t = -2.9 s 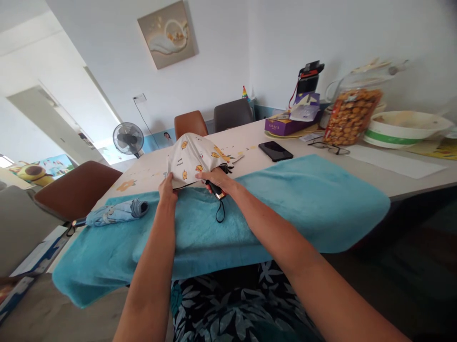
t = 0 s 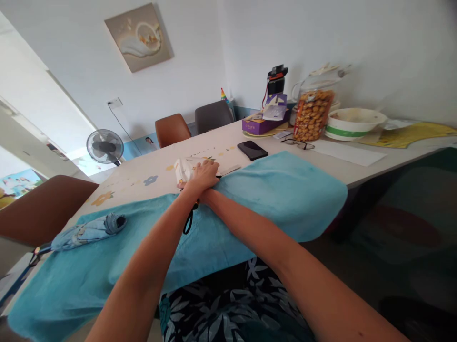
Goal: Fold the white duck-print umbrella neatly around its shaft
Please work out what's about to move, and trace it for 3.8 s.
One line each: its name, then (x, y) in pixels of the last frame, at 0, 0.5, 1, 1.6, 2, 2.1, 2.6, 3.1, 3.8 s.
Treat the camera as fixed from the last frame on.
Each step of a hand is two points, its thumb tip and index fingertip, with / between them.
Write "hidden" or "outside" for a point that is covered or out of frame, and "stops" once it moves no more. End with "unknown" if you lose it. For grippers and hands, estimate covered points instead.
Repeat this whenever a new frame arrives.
white duck-print umbrella: (189, 171) (188, 171) (183, 169) (180, 169) (183, 162) (183, 162) (176, 165) (176, 162) (171, 179)
left hand: (215, 175)/(219, 167) (213, 172)/(216, 169) (162, 166)/(163, 167) (154, 178)/(151, 177) unknown

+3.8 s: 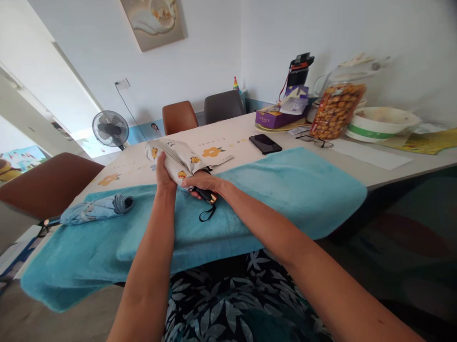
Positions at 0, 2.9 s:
white duck-print umbrella: (181, 165) (194, 150)
left hand: (165, 151)/(171, 147) (169, 162)/(165, 161)

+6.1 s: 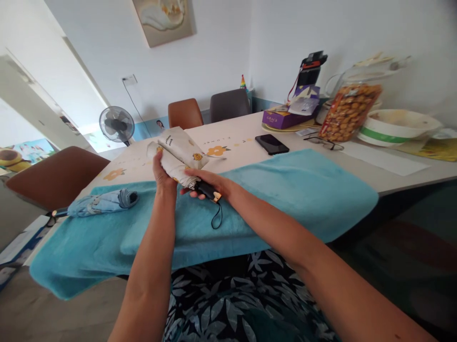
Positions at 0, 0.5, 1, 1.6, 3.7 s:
white duck-print umbrella: (181, 161) (179, 160) (178, 160) (188, 156) (209, 161)
left hand: (161, 149)/(170, 143) (158, 150)/(168, 143) (159, 151)/(167, 145) (172, 147)/(183, 146) (207, 150)/(208, 149)

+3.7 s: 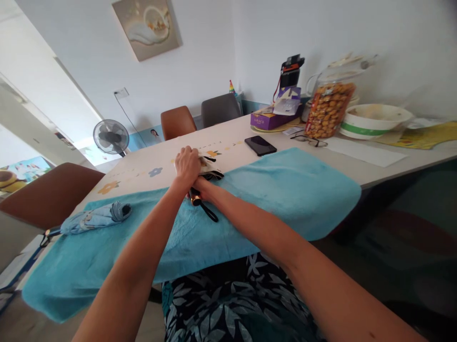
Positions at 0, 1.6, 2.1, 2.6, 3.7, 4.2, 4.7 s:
white duck-print umbrella: (199, 167) (193, 157) (183, 161) (174, 163) (189, 166) (187, 163) (181, 166)
left hand: (195, 157)/(197, 156) (165, 175)/(164, 172) unknown

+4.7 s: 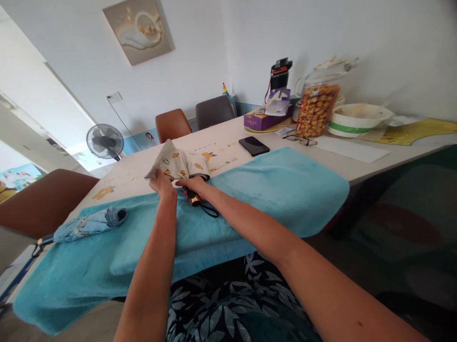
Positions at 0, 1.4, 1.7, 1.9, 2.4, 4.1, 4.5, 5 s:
white duck-print umbrella: (177, 168) (184, 161) (188, 158) (182, 158) (169, 174) (181, 165) (191, 167) (192, 168)
left hand: (163, 169)/(164, 166) (160, 174)/(161, 177) (162, 171)/(161, 164) (178, 161)/(174, 155) unknown
right hand: (176, 184)/(182, 186) (183, 162)/(187, 171) (183, 173)/(188, 179) (177, 181)/(186, 185) (174, 194)/(181, 198) (169, 188)/(174, 190) (178, 178)/(180, 184) (181, 178)/(181, 183)

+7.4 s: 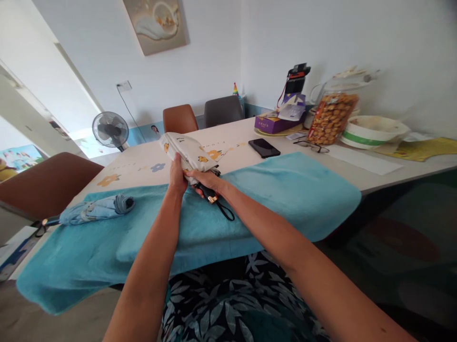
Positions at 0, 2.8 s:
white duck-print umbrella: (189, 158) (204, 165)
left hand: (178, 152)/(186, 150) (211, 168)/(213, 159)

